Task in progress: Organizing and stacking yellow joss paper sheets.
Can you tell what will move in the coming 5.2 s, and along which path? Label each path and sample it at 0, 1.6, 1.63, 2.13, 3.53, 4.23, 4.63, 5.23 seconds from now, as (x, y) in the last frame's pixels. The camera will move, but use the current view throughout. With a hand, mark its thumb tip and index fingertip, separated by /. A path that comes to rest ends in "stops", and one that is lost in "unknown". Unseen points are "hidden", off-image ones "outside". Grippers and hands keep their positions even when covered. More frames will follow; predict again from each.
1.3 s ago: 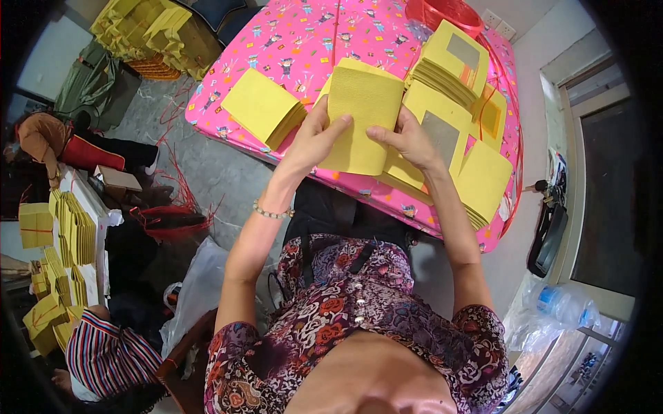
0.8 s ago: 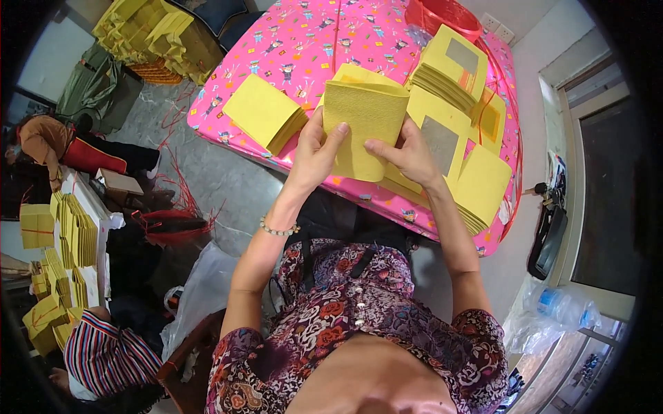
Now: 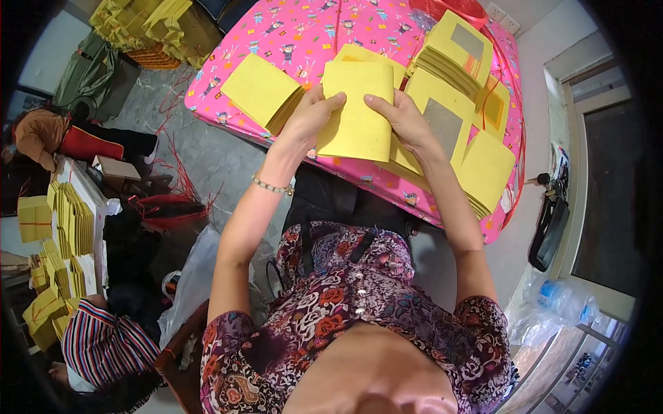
yellow joss paper sheets: (357, 109) (364, 116) (364, 116) (363, 124) (331, 118) (317, 142) (300, 152) (293, 165)
left hand: (345, 93)/(351, 88) (346, 106)/(345, 85) (346, 106)/(344, 84) (339, 112)/(339, 89) (303, 107)/(305, 95) (294, 132)/(295, 113) (285, 147)/(284, 128) (281, 158)/(283, 139)
right hand: (366, 97)/(362, 91) (374, 117)/(374, 98) (374, 117)/(374, 98) (385, 102)/(378, 91) (348, 149)/(352, 153) (350, 114)/(349, 123) (336, 147)/(341, 157) (325, 131)/(326, 139)

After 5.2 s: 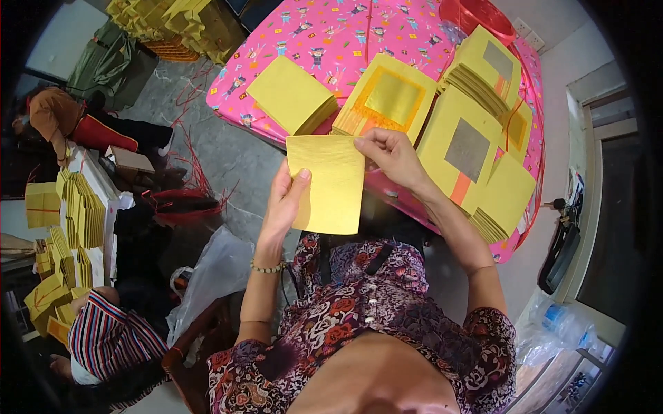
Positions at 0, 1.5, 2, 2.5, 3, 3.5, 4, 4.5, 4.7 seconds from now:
yellow joss paper sheets: (327, 183) (291, 92) (293, 94) (300, 92) (293, 94) stops
yellow joss paper sheets: (388, 100) (388, 100) (388, 100) (388, 100) (388, 100) (392, 103) (394, 101) (396, 95) (398, 86)
left hand: (309, 169)/(311, 149) (275, 91)/(267, 90) (277, 95)/(257, 87) (287, 98)/(300, 72) (278, 93)/(291, 67) (330, 123)/(347, 102) (354, 135)/(359, 118) (364, 127)/(374, 110) (346, 110)/(353, 98)
right hand: (356, 145)/(356, 152) (310, 84)/(317, 76) (312, 87)/(322, 78) (330, 86)/(337, 74) (386, 157)/(393, 135) (389, 147)/(397, 146) (390, 137)/(399, 138) (405, 119)/(406, 111) (445, 86)/(446, 75)

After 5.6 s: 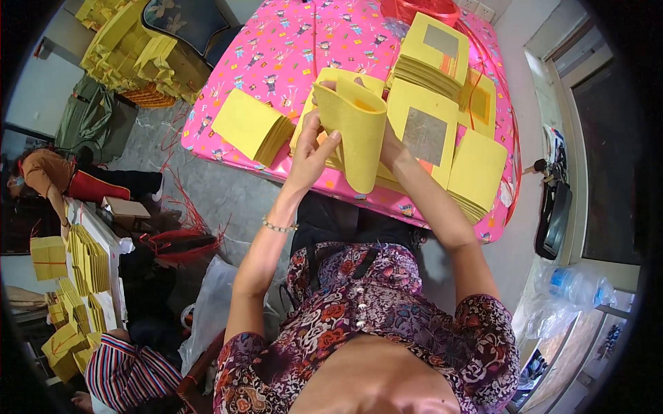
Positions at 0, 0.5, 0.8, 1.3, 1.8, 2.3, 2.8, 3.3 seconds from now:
left hand: (339, 131)/(337, 113) (335, 133)/(326, 119) (331, 123)/(323, 108) (330, 118)/(327, 108) (335, 131)/(334, 108) (334, 131)/(334, 112) (335, 115)/(342, 110) (338, 121)/(337, 103)
right hand: (363, 81)/(329, 88) (382, 89)/(350, 95) (359, 123)/(355, 108) (360, 128)/(360, 108) (362, 149)/(367, 113) (362, 147)/(365, 114) (357, 124)/(356, 110) (362, 133)/(361, 114)

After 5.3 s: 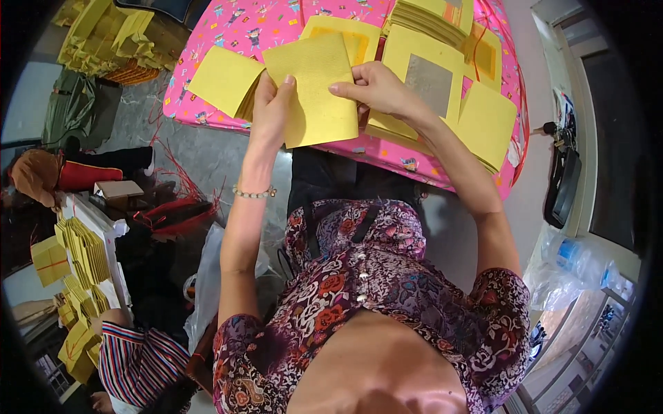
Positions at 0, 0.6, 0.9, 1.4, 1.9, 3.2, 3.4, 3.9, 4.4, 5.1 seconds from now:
yellow joss paper sheets: (313, 90) (312, 72) (304, 70) (303, 115) (250, 107) (228, 77) (232, 75) (235, 76) (229, 78) (229, 78)
left hand: (291, 75)/(294, 64) (283, 58)/(285, 50) (278, 64)/(279, 53) (296, 104)/(297, 88) (253, 105)/(252, 90) (222, 82)/(207, 81) (218, 83)/(188, 80) (221, 85)/(211, 77) (220, 85)/(211, 77) (212, 85)/(203, 75)
right hand: (332, 91)/(339, 96) (339, 94)/(348, 101) (339, 92)/(345, 98) (344, 62)/(343, 79) (307, 102)/(315, 112) (254, 67)/(265, 60) (256, 68)/(268, 62) (248, 66)/(265, 71) (284, 59)/(295, 53) (342, 115)/(346, 101)

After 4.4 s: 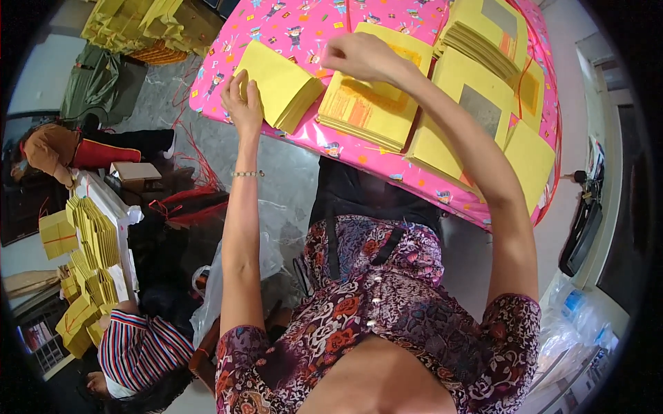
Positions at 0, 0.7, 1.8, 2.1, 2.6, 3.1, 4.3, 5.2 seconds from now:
yellow joss paper sheets: (375, 88) (375, 88) (381, 77) (380, 78) (381, 80) (382, 79) (382, 74) (382, 72)
left hand: (253, 82)/(244, 72) (245, 82)/(236, 69) (344, 124)/(344, 105) (346, 121)/(343, 104) (345, 121)/(344, 104) (348, 116)/(346, 103) (339, 100)/(339, 96) (337, 102)/(338, 95)
right hand: (327, 66)/(339, 60) (381, 135)/(388, 121) (381, 126)/(392, 127) (382, 120)/(391, 122) (382, 118)/(391, 121) (384, 115)/(394, 117) (412, 113)/(409, 105) (398, 137)/(400, 110)

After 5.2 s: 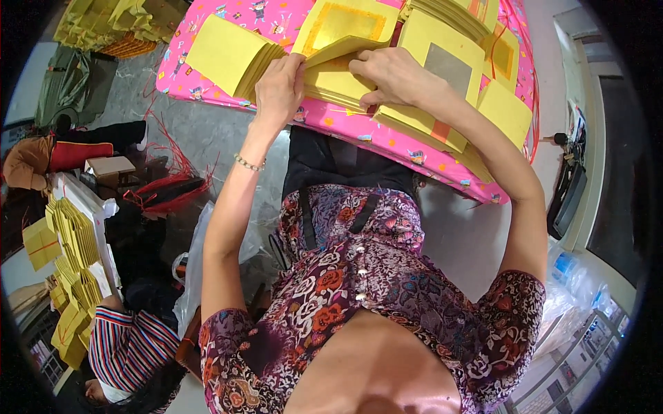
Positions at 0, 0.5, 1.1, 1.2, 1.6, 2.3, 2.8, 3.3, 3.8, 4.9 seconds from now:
right hand: (366, 100)/(367, 72) (370, 101)/(377, 85) (359, 60)/(365, 54) (357, 56)/(363, 49) (361, 62)/(372, 51) (378, 69)/(376, 64) (358, 103)/(368, 78) (362, 92)/(371, 78) (338, 60)/(347, 52) (322, 70)/(336, 71)

